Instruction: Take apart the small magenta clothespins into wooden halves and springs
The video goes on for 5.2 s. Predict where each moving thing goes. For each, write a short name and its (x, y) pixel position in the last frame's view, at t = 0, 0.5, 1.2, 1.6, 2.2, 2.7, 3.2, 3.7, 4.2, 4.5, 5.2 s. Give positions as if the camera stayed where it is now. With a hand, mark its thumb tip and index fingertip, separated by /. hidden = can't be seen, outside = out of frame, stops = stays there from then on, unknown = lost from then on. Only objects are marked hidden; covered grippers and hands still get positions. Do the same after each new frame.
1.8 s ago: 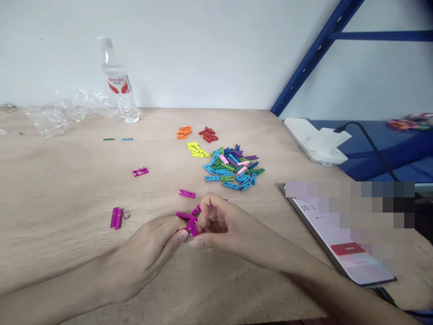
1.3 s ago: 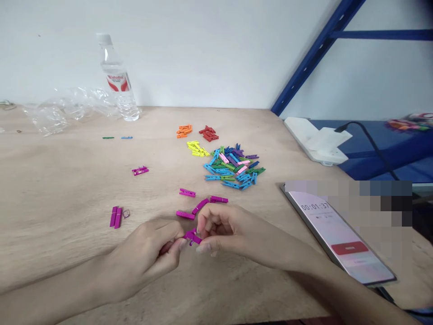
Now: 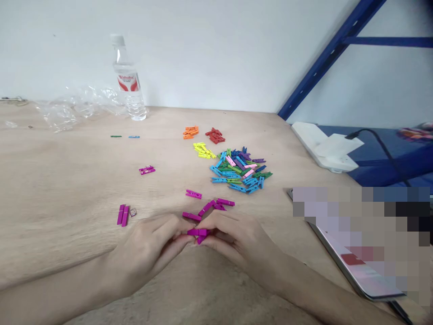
magenta clothespin half, flat side up: (198, 233) (200, 246) (195, 244) (196, 239) (194, 224) (195, 233) (195, 234) (202, 231) (198, 221) (199, 218) (201, 239)
magenta clothespin half with pale notches: (201, 237) (201, 251) (193, 240) (190, 233) (193, 222) (194, 233) (194, 232) (199, 228) (198, 217) (197, 213) (195, 232)
left hand: (186, 238)/(191, 237) (184, 240)/(199, 245) (202, 259)/(202, 248) (196, 252)/(195, 230) (198, 236)/(204, 209) (200, 244)/(208, 228) (199, 248)/(201, 235) (201, 241)/(196, 229) (192, 225)/(193, 241) (192, 223)/(191, 246) (192, 246)/(190, 261)
right hand: (200, 239)/(197, 237) (207, 241)/(201, 249) (202, 243)/(204, 252) (204, 235)/(197, 235) (202, 222)/(201, 235) (201, 223)/(197, 231) (203, 224)/(197, 234) (203, 219)/(204, 243) (197, 220)/(200, 243) (194, 226)/(200, 245) (198, 246)/(212, 268)

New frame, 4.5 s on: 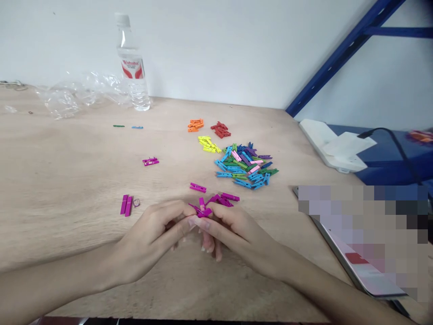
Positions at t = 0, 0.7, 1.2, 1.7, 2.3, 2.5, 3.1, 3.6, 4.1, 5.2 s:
magenta clothespin half, flat side up: (204, 211) (206, 232) (206, 241) (205, 229) (202, 221) (201, 219) (202, 225) (207, 244) (204, 243) (202, 238)
magenta clothespin half with pale notches: (202, 206) (200, 225) (202, 233) (201, 223) (200, 220) (200, 218) (199, 226) (201, 245) (197, 238) (199, 238)
left hand: (198, 216)/(196, 239) (196, 239)/(194, 253) (197, 249)/(207, 251) (192, 228)/(193, 227) (192, 230)/(201, 220) (192, 226)/(196, 222) (190, 225)/(197, 230) (183, 236)/(198, 244) (187, 239)/(199, 239) (196, 242)/(191, 259)
right hand: (199, 219)/(204, 238) (204, 239)/(216, 261) (207, 248)/(223, 267) (203, 231)/(213, 263) (197, 229)/(204, 239) (196, 227)/(203, 230) (201, 232)/(212, 228) (212, 249)/(209, 240) (205, 231)/(203, 238) (208, 237)/(220, 259)

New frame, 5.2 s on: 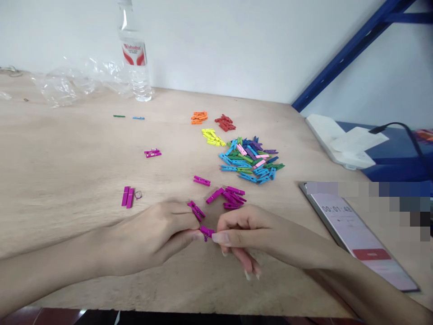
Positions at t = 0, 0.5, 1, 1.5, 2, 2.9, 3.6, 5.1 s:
magenta clothespin half, flat side up: (207, 232) (205, 223) (205, 214) (203, 207) (208, 215) (209, 234) (209, 232) (207, 236)
magenta clothespin half with pale notches: (204, 232) (202, 222) (202, 214) (198, 208) (206, 207) (213, 232) (212, 236) (211, 236)
left hand: (201, 236)/(196, 252) (201, 227)/(192, 240) (199, 216)/(195, 227) (195, 212)/(196, 209) (198, 216)/(204, 217) (208, 221)/(201, 238) (205, 220)/(196, 238) (197, 230)/(207, 235)
right hand: (214, 231)/(226, 254) (213, 225)/(231, 242) (207, 221)/(222, 238) (210, 207)/(224, 237) (203, 224)/(204, 242) (212, 215)/(227, 240) (209, 212)/(233, 235) (207, 211)/(222, 243)

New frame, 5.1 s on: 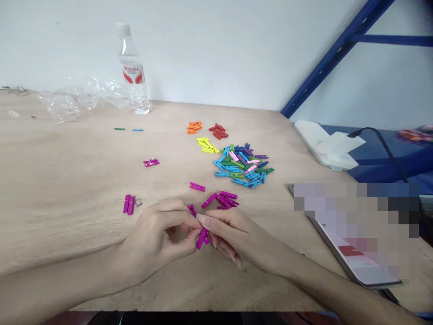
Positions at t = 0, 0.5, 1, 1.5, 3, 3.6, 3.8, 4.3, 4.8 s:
magenta clothespin half, flat side up: (202, 237) (202, 238) (202, 238) (202, 237) (203, 217) (201, 221) stops
magenta clothespin half with pale notches: (206, 237) (205, 239) (203, 238) (204, 237) (201, 217) (199, 221) (200, 228) (198, 227) (197, 222)
left hand: (193, 232)/(202, 236) (195, 230)/(200, 237) (193, 228)/(199, 236) (193, 227)/(199, 234) (195, 209)/(194, 229) (195, 219)/(196, 224) (194, 226)/(196, 232) (195, 234)/(204, 227) (192, 228)/(205, 218)
right hand: (202, 214)/(216, 244) (197, 216)/(217, 242) (197, 217)/(210, 241) (198, 216)/(206, 241) (206, 218)/(202, 218) (203, 224)/(205, 228) (205, 233)/(207, 236) (203, 236)/(210, 223) (204, 235)/(211, 226)

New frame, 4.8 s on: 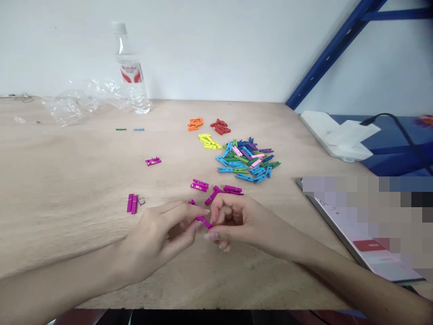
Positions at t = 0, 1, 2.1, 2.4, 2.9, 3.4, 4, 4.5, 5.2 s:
magenta clothespin half, flat side up: (205, 222) (239, 171) (239, 208) (264, 249) hidden hidden hidden (170, 238) (170, 238)
magenta clothespin half with pale notches: (201, 219) (180, 186) (195, 189) (211, 249) (217, 254) (193, 187) (172, 202) (163, 227) (162, 226)
small magenta clothespin: (193, 204) (193, 204) (193, 204) (193, 204) (193, 204) (193, 204) (193, 204) (195, 209) (184, 202)
left hand: (196, 225)/(209, 215) (183, 188)/(187, 185) (203, 190)/(208, 173) (214, 256)/(224, 215) (222, 261)/(237, 197) (189, 186)/(191, 184) (162, 199)/(162, 203) (155, 227)/(164, 227) (175, 204)/(182, 196)
right hand: (208, 232)/(216, 223) (242, 175)/(233, 169) (228, 210)/(222, 208) (253, 250)/(230, 241) (253, 276)/(221, 266) (244, 215)/(237, 219) (178, 239)/(177, 248) (198, 225)/(197, 217) (189, 207)/(185, 204)

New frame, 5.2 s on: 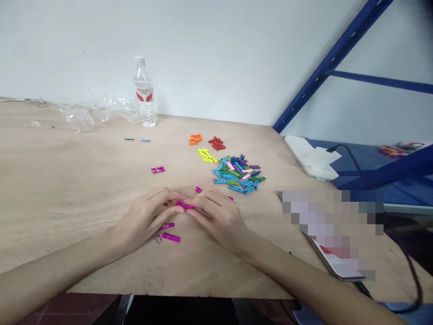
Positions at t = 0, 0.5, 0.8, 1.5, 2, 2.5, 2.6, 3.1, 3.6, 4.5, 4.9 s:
left hand: (179, 206)/(184, 200) (178, 205)/(183, 201) (179, 204)/(183, 202) (185, 206)/(186, 207) (186, 209)/(190, 207) (182, 209)/(192, 203) (182, 207)/(191, 203) (182, 205)/(184, 208) (183, 206)/(180, 215) (186, 207)/(186, 213) (187, 207)/(190, 209)
right hand: (190, 209)/(187, 206) (186, 214)/(184, 213) (190, 207)/(184, 216) (189, 212)/(190, 204) (194, 212)/(195, 211) (194, 208)/(192, 208) (193, 206)/(192, 206) (191, 208)/(187, 209) (192, 209)/(193, 210) (199, 196)/(204, 195) (197, 198)/(200, 197)

